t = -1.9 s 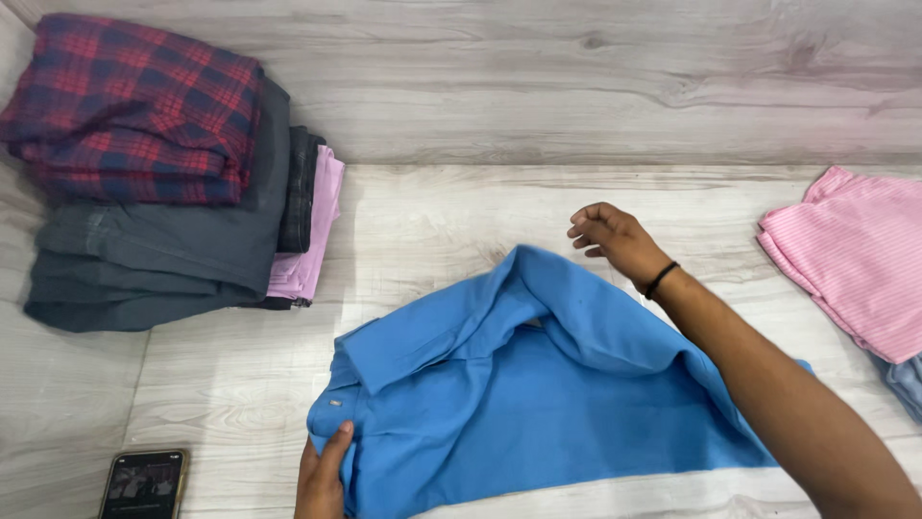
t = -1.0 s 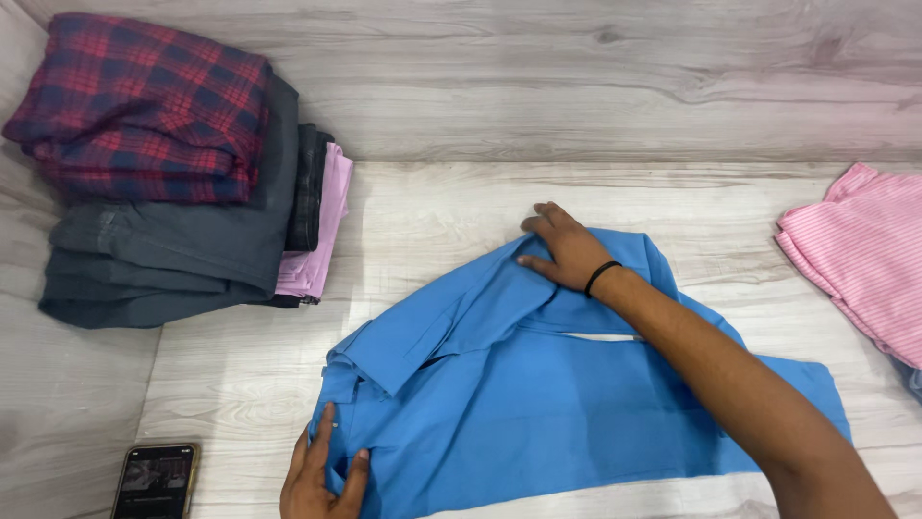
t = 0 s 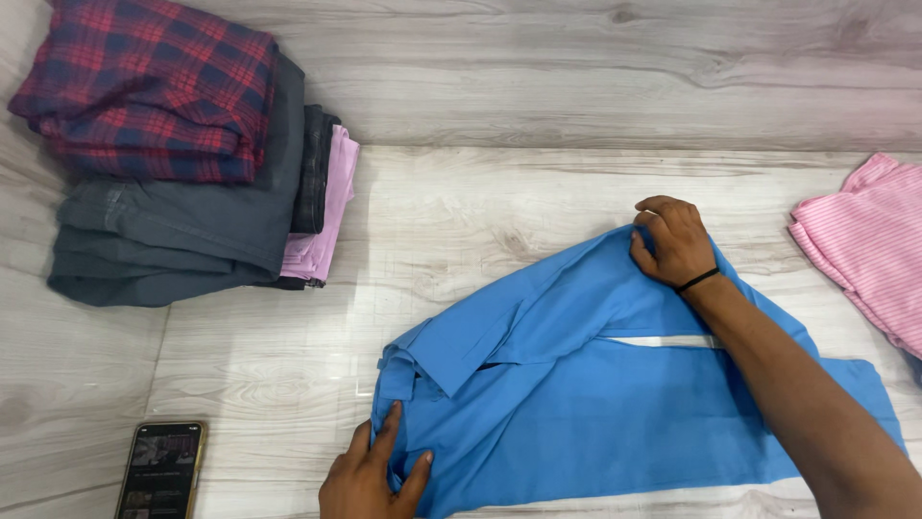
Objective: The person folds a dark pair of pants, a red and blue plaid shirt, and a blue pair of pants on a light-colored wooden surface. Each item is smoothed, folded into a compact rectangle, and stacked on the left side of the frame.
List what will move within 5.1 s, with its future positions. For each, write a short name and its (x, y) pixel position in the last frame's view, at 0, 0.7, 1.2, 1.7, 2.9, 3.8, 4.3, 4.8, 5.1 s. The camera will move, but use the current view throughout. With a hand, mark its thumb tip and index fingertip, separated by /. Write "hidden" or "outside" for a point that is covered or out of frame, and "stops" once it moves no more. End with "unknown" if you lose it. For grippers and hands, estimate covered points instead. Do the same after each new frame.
blue pants: (598, 382) (608, 379) (593, 374) (578, 348) (560, 346) stops
left hand: (424, 459)/(394, 404) (418, 450)/(399, 409) (451, 444)/(429, 391) (473, 412)/(437, 341) (458, 411)/(422, 338) (450, 416)/(410, 341) (444, 426)/(400, 351) (414, 374)/(394, 339) (393, 270)/(394, 234)
right hand: (633, 235)/(636, 223) (490, 354)/(474, 286) (470, 350)/(462, 291) (472, 301)/(460, 255) (730, 340)/(766, 306) (719, 371)/(771, 333) (723, 382)/(773, 343) (767, 333)/(802, 309) (779, 259)/(795, 237)

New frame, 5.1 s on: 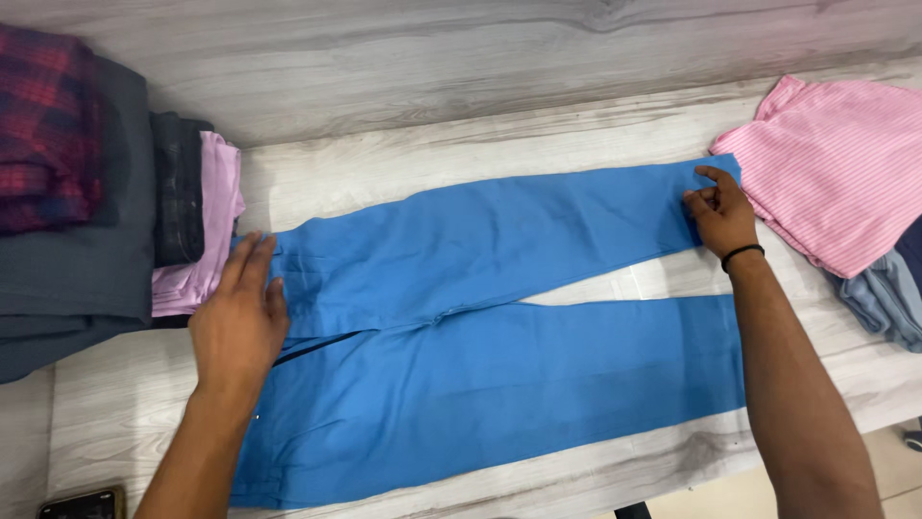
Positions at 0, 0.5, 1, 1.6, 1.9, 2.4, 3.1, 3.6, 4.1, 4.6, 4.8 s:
blue pants: (483, 326) (495, 322) (502, 319) (512, 331) (515, 355) (519, 375) (534, 396) (513, 389) (481, 380) (446, 366) (444, 362)
left hand: (278, 281)/(270, 241) (289, 258)/(287, 211) (283, 248)/(283, 233) (253, 302)/(254, 265) (248, 411)/(244, 376) (266, 459)/(249, 438) (263, 500)/(247, 460) (400, 432)/(345, 375) (392, 428)/(318, 366) (357, 406)/(284, 349) (379, 406)/(326, 349)
right hand: (686, 197)/(699, 172) (681, 189)/(702, 147) (680, 190)/(699, 167) (791, 163)/(786, 169) (806, 273)/(829, 274) (793, 338)/(801, 319) (838, 368)/(873, 344) (609, 360)/(632, 314) (440, 421)/(430, 339) (450, 390)/(439, 327) (469, 383)/(464, 317)

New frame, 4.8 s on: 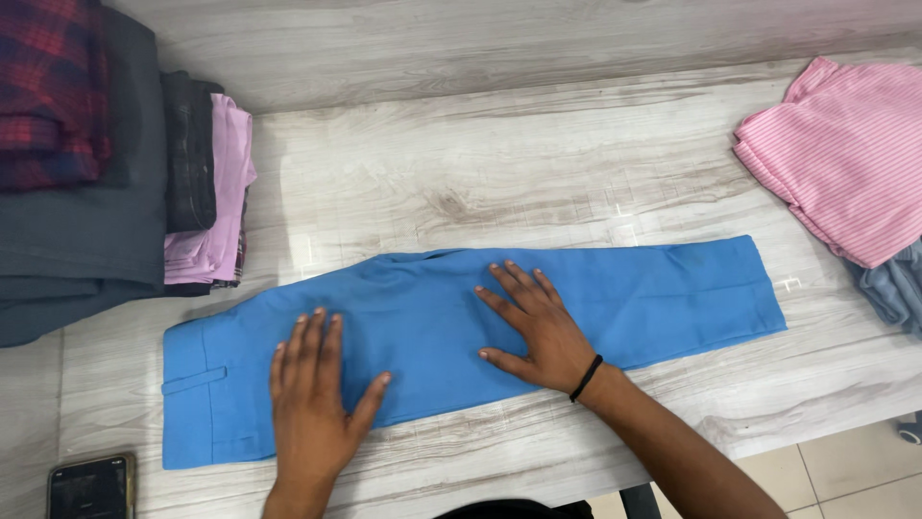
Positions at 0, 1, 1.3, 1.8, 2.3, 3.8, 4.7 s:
blue pants: (454, 334) (439, 325) (440, 320) (434, 320) (439, 322) (447, 310) (449, 301)
left hand: (388, 376)/(335, 317) (471, 355)/(433, 288) (470, 356)/(431, 287) (473, 353)/(434, 287) (474, 355)/(435, 289) (520, 319)/(478, 254) (526, 315)/(488, 249)
right hand: (478, 357)/(475, 290) (676, 293)/(709, 248) (732, 280)/(788, 257) (739, 277)/(772, 271) (750, 276)/(797, 235) (613, 267)/(644, 206) (718, 294)/(738, 292)

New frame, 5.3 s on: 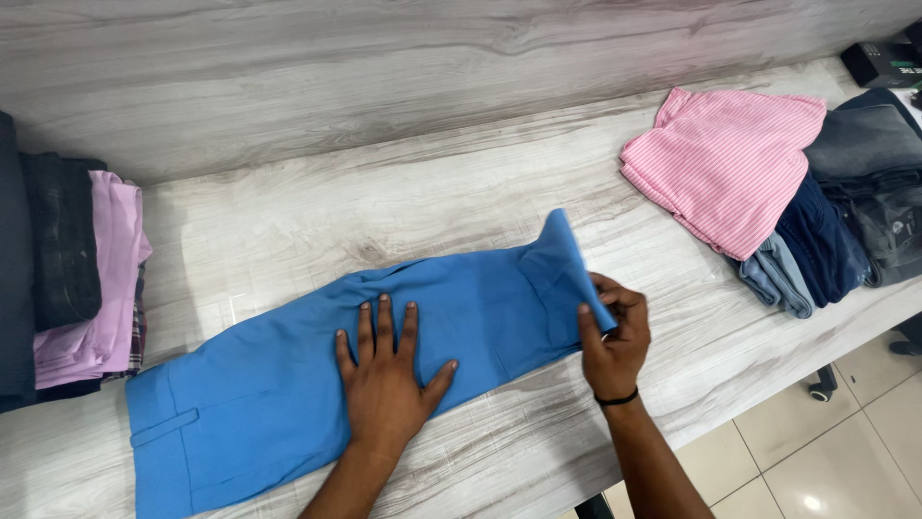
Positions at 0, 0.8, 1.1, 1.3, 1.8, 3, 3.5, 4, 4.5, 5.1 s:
blue pants: (367, 368) (346, 374) (342, 374) (343, 374) (344, 374) (453, 351) (455, 350) (410, 364) (401, 363) (402, 362)
left hand: (454, 362)/(407, 306) (444, 359)/(414, 304) (479, 389)/(465, 326) (485, 400)/(467, 335) (484, 401)/(463, 335) (393, 406)/(348, 354) stops
right hand: (584, 304)/(602, 298) (465, 380)/(470, 353) (480, 336)/(484, 281) (471, 342)/(475, 279) (466, 342)/(464, 279) (599, 338)/(630, 323) (598, 328)/(613, 318) (458, 391)/(460, 367) (456, 357)/(461, 302) (422, 375)/(430, 287)

